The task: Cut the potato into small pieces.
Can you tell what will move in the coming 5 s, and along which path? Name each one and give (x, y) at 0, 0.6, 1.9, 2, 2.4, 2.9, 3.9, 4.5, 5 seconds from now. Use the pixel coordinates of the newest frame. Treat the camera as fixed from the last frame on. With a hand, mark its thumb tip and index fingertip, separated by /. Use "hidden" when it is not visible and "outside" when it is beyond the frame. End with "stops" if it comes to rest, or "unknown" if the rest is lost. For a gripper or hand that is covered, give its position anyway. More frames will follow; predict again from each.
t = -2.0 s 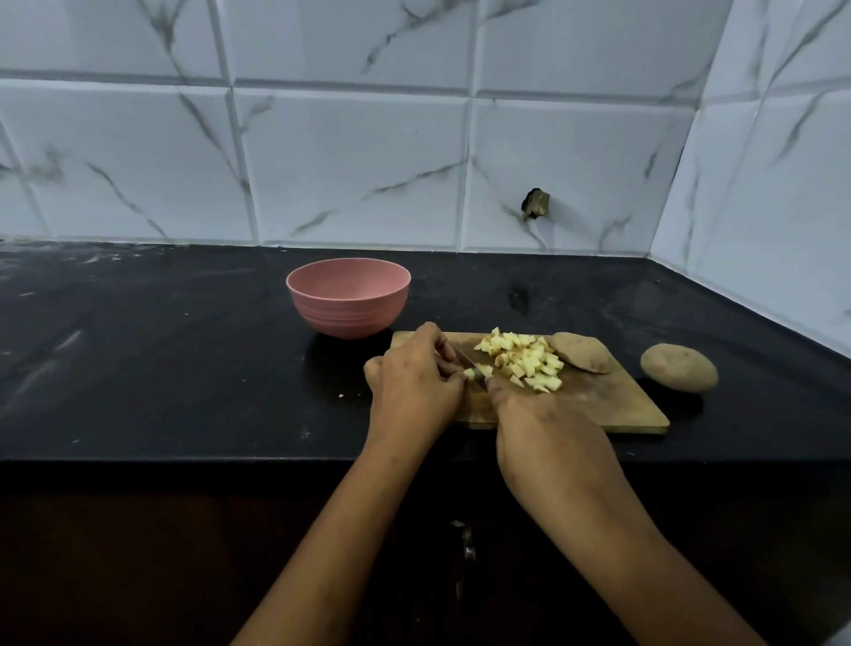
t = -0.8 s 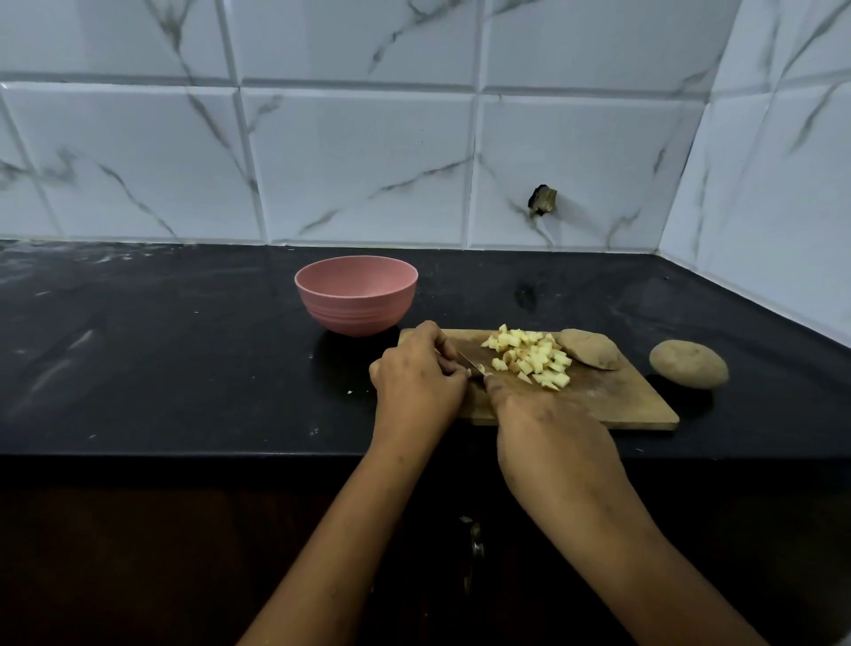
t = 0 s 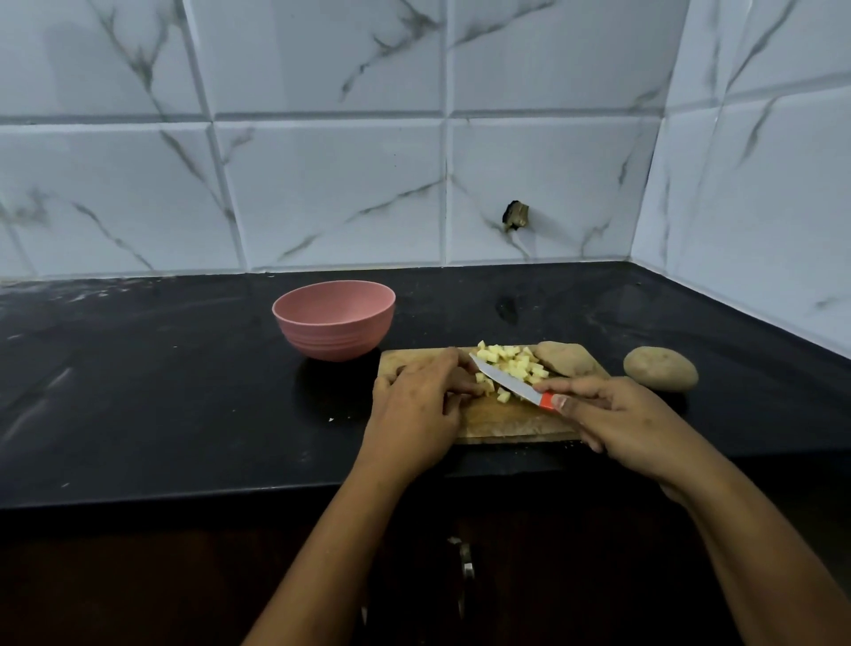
red-handled knife: (524, 390) (525, 390) (563, 387) (584, 348) (552, 335) (541, 308) (565, 323) (470, 325) (430, 301)
potato half: (565, 358) (565, 358) (565, 358) (565, 358) (556, 356) (529, 331) (449, 373) (460, 391) (460, 390)
pile of diced potato: (511, 366) (511, 366) (522, 365) (530, 361) (530, 361) (530, 361) (530, 361) (530, 361) (499, 364)
left hand: (459, 390)/(480, 364) (429, 392)/(450, 349) (460, 376)/(461, 351) (463, 376)/(463, 351) (466, 376)/(463, 350) (475, 376)/(463, 338) (438, 384)/(449, 358) (463, 346)/(483, 354) (433, 326)/(452, 343)
right hand: (548, 390)/(526, 381) (546, 388)/(529, 375) (582, 396)/(553, 372) (602, 365)/(583, 355) (547, 361)/(578, 364) (527, 331)/(546, 373) (586, 335)/(580, 336) (484, 340)/(490, 335) (479, 325)/(472, 325)

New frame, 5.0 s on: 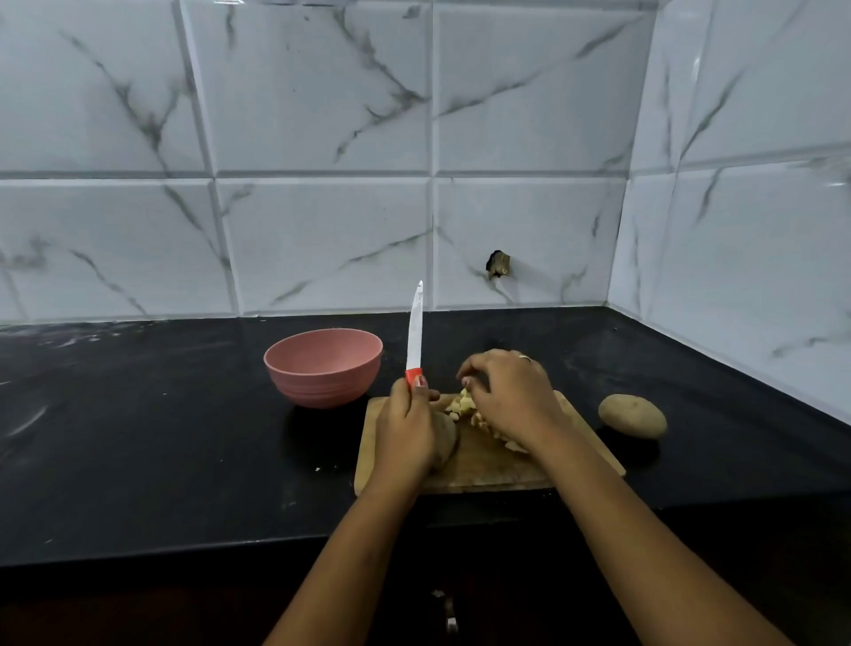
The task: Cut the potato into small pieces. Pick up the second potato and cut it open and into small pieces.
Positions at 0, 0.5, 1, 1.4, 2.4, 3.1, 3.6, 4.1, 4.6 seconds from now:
red-handled knife: (415, 352) (434, 362) (438, 362) (426, 357) (402, 356) (471, 364) (496, 381) (495, 405) (497, 406)
pile of diced potato: (476, 416) (497, 416) (516, 417) (530, 417) stops
left hand: (417, 375)/(435, 392) (442, 407)/(433, 407) (442, 403)/(433, 410) (441, 397)/(436, 408) (423, 389)/(419, 407) (443, 397)/(457, 372) (456, 441)/(452, 397) (459, 426)/(448, 393) (458, 429)/(445, 396)
right hand: (461, 374)/(455, 373) (447, 396)/(453, 393) (487, 390)/(495, 398) (517, 350)/(503, 360) (568, 356)/(553, 353) (469, 416)/(462, 405) (507, 394)/(484, 409) (505, 418)/(486, 409) (509, 425)/(495, 392)

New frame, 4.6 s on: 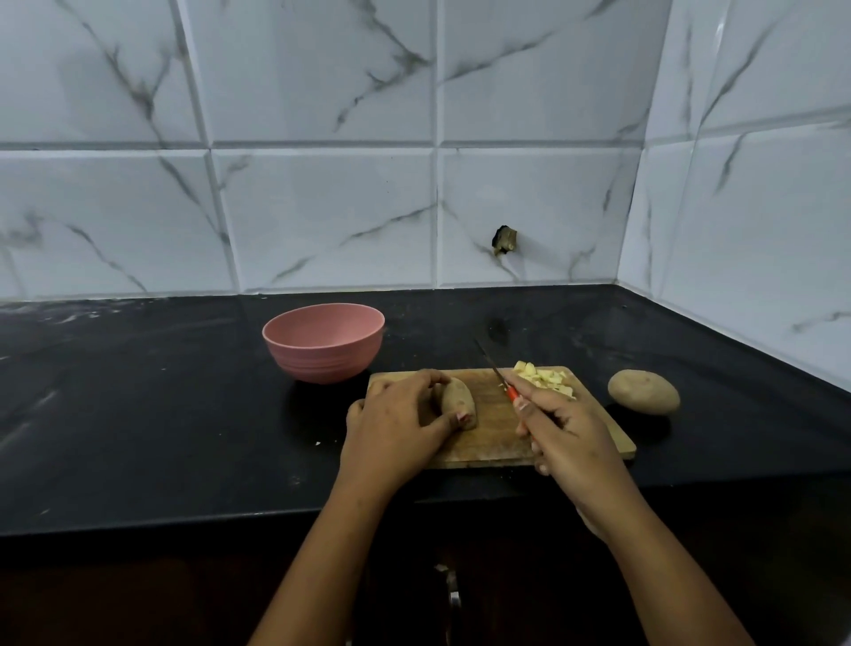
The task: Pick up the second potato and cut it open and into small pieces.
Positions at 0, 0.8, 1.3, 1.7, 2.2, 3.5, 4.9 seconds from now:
red-handled knife: (503, 380) (480, 396) (462, 381) (471, 400) (495, 389) (454, 381) (466, 389)
right hand: (515, 399)/(500, 366) (487, 412)/(475, 367) (480, 415)/(465, 360) (488, 440)/(472, 419) (512, 401)/(490, 366) (469, 423)/(462, 403) (489, 403)/(475, 357)

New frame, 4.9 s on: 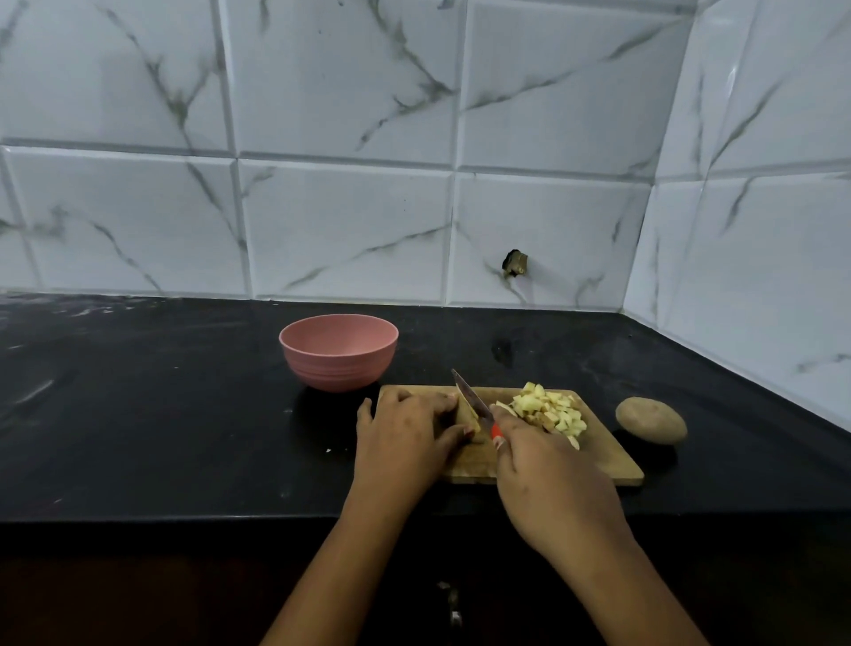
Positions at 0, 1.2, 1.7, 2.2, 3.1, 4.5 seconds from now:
red-handled knife: (480, 406) (463, 405) (497, 447) (505, 438) (480, 427) (512, 404)
left hand: (468, 418)/(457, 390) (456, 422)/(455, 406) (464, 417)/(456, 387) (462, 416)/(461, 382) (465, 419)/(461, 373) (446, 426)/(461, 403)
right hand: (502, 422)/(490, 376) (483, 440)/(466, 420) (516, 462)/(494, 448) (512, 434)/(497, 408) (500, 456)/(489, 404) (521, 419)/(517, 455)

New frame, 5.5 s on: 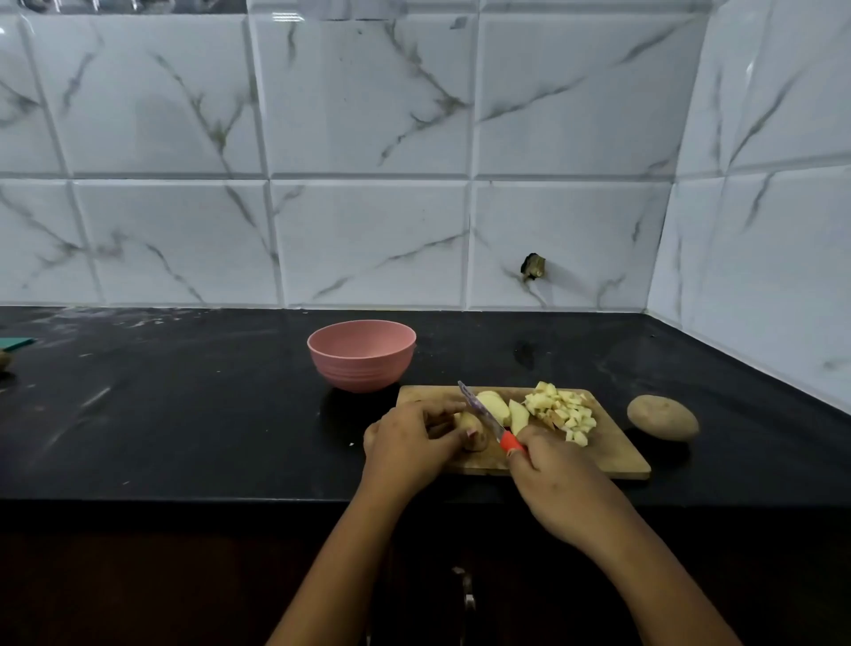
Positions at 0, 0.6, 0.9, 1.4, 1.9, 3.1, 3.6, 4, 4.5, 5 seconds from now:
red-handled knife: (492, 424) (486, 420) (489, 423) (496, 428) (487, 424) (504, 418) (487, 425) (485, 422) (487, 444) (492, 426)
potato half: (469, 429) (471, 429) (469, 427) (469, 429) (468, 426) (465, 425) (466, 425) (465, 424) (451, 421) (455, 416)
left hand: (472, 424)/(473, 404) (472, 428)/(472, 405) (475, 437)/(474, 406) (476, 432)/(470, 400) (471, 429)/(464, 396) (473, 434)/(470, 401) (472, 433)/(466, 395) (471, 430)/(466, 396) (456, 428)/(450, 407) (464, 420)/(453, 392)
right hand: (505, 439)/(504, 456) (500, 467)/(495, 458) (486, 489)/(488, 472) (515, 456)/(522, 484) (498, 454)/(499, 470) (516, 425)/(515, 454) (495, 442)/(493, 461) (488, 435)/(484, 436) (497, 452)/(503, 472) (505, 432)/(515, 452)

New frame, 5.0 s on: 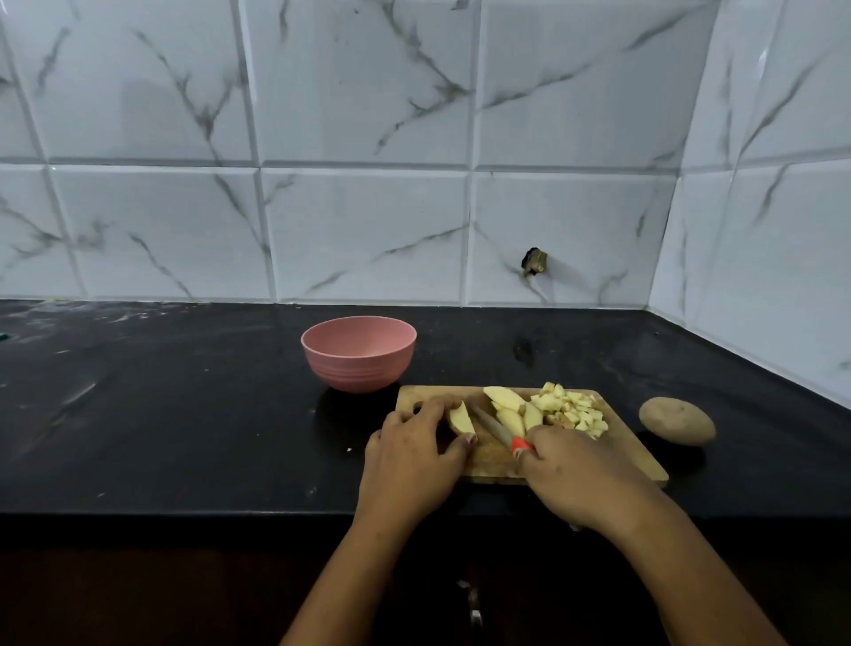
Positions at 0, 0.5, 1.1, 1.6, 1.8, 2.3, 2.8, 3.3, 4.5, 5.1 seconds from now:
red-handled knife: (500, 430) (519, 414) (515, 373) (494, 379) (478, 403) (476, 425) (460, 414) (492, 428) (484, 439) (466, 431)
left hand: (470, 424)/(457, 393) (473, 423)/(459, 395) (487, 422)/(482, 396) (469, 427)/(455, 391) (479, 433)/(461, 406) (471, 432)/(457, 403) (467, 430)/(459, 401) (468, 428)/(460, 412) (454, 423)/(450, 405) (449, 424)/(450, 410)
right hand: (514, 437)/(524, 459) (533, 421)/(538, 443) (513, 408)/(532, 384) (492, 403)/(501, 394) (493, 417)/(493, 420) (495, 464)/(491, 454) (489, 472)/(482, 454) (515, 474)/(509, 480) (508, 497)/(507, 496) (489, 494)/(487, 482)

